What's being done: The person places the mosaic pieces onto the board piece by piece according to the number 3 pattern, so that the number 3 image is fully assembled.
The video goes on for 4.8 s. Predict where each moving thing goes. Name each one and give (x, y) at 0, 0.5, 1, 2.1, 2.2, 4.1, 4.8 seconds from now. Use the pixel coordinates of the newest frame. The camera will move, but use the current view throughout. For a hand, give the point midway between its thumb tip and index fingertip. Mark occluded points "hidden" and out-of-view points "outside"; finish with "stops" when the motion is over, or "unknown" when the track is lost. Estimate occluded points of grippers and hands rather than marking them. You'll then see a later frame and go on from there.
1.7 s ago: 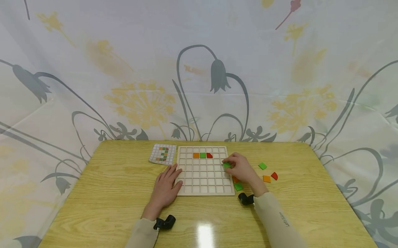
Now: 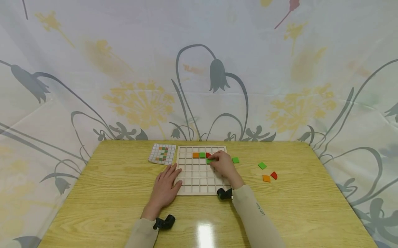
right hand: (210, 161) (211, 161) (214, 159) (237, 172) (238, 176) (240, 178) (239, 173)

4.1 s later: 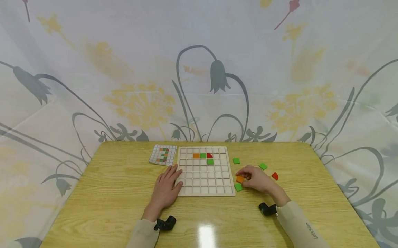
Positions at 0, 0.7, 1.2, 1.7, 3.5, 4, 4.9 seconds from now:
orange square tile: (240, 179) (240, 173) (230, 170) (217, 167) (211, 168) stops
right hand: (241, 179) (240, 174) (230, 171) (219, 168) (212, 168) (212, 167) (217, 161)

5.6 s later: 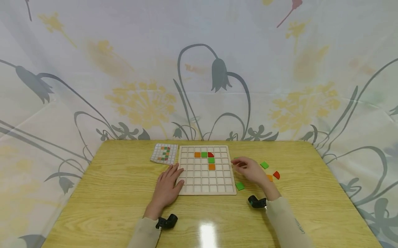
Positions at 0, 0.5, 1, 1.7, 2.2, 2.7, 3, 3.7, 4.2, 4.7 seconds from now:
green square tile: (240, 186) (240, 186) (240, 186) (240, 186) (240, 186) (240, 185) (241, 183) (233, 174) (222, 171) (213, 168)
right hand: (234, 165) (240, 176) (240, 184) (240, 184) (239, 185) (240, 184) (240, 182) (233, 175) (222, 171) (213, 168)

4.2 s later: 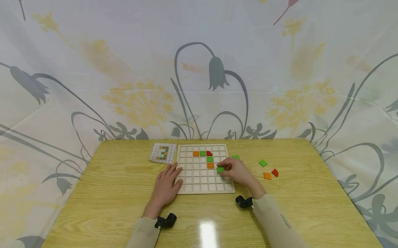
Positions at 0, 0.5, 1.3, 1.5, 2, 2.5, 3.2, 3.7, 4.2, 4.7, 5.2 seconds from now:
green square tile: (220, 169) (211, 167) (205, 167) stops
right hand: (220, 170) (211, 167) (205, 167) (205, 167) (204, 167) (203, 166) (203, 166) (203, 166) (204, 166) (209, 159) (221, 154)

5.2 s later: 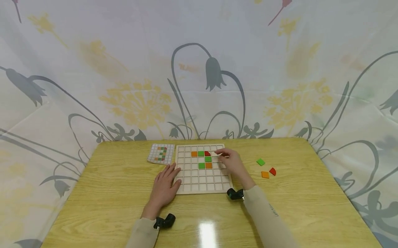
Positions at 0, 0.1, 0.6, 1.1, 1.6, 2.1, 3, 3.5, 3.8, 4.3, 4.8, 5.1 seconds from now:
green square tile: (234, 158) (234, 158) (234, 158) (234, 158) (234, 159) (234, 159) (235, 158) (232, 160) (227, 162) (217, 167) (212, 171) (211, 172)
right hand: (219, 154) (222, 153) (236, 155) (236, 157) (235, 157) (234, 159) (235, 157) (232, 160) (228, 161) (218, 167) (212, 171) (211, 172)

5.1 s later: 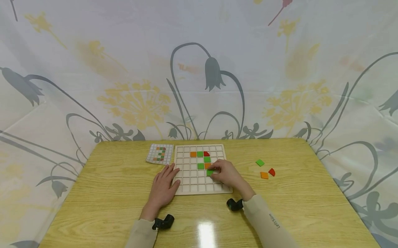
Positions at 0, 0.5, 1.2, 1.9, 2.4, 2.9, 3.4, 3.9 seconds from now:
right hand: (211, 172) (214, 172) (212, 173) (212, 173) (212, 173) (215, 168) (231, 163) (255, 162)

